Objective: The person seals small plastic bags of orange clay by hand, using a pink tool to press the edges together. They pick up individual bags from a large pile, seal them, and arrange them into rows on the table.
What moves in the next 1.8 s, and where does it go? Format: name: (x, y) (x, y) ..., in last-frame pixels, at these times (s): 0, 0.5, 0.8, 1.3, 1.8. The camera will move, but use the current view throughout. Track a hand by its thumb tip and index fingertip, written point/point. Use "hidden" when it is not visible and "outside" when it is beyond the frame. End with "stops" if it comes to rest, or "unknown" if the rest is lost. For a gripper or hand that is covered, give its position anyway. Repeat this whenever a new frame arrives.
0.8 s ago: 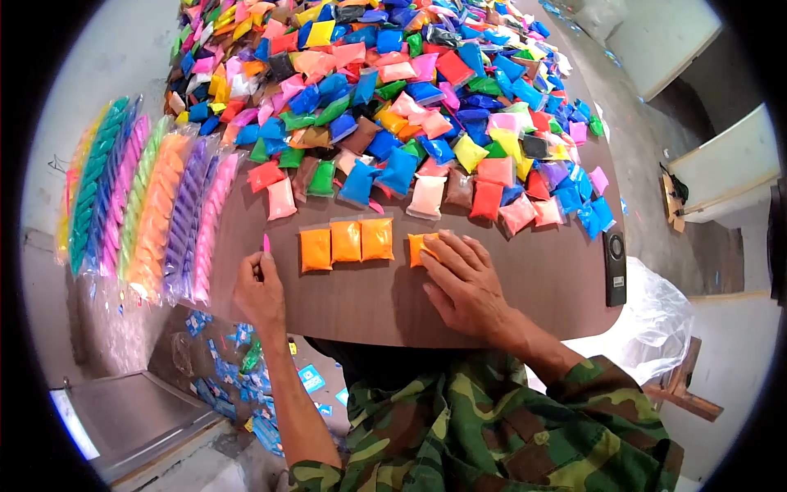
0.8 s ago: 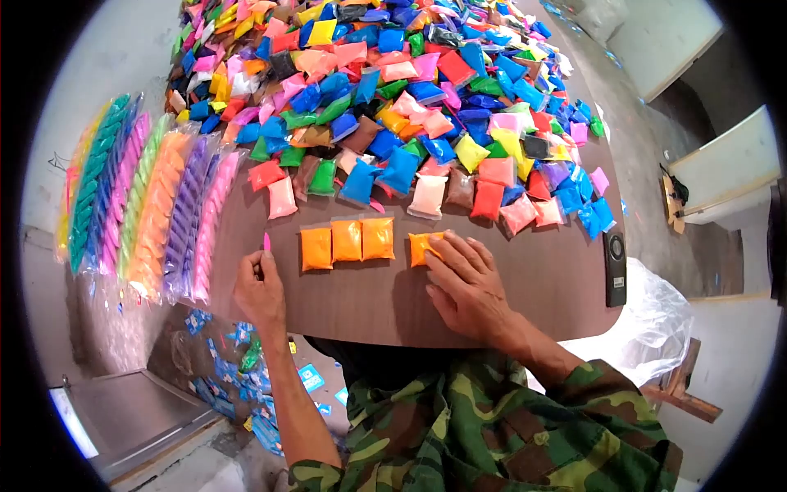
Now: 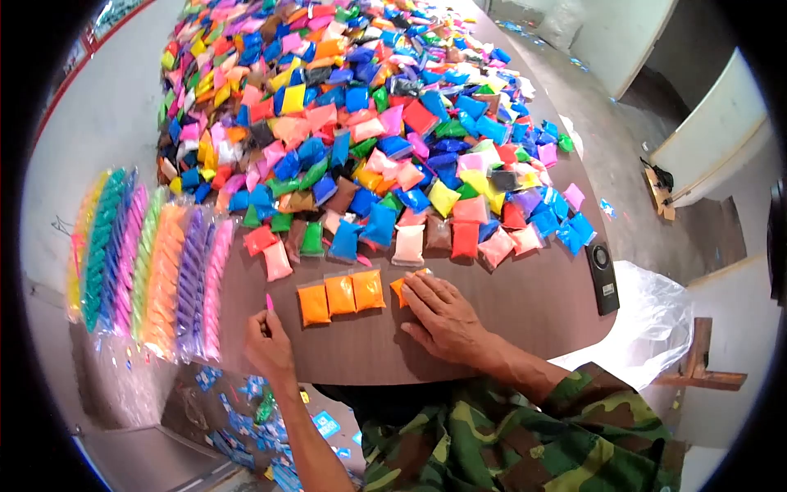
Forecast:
small bag of orange clay: (408, 289) (408, 298) (404, 322) (408, 310) (420, 308)
pink plastic tool: (269, 306) (279, 326) (285, 330) stops
left hand: (269, 313)/(268, 314) (285, 326)/(274, 322) (402, 318)/(398, 315) (410, 311)/(401, 307) (420, 316)/(412, 314)
right hand: (410, 325)/(406, 290) (429, 308)/(414, 295) (429, 336)/(420, 316) (423, 306)/(402, 301) (432, 309)/(415, 304)

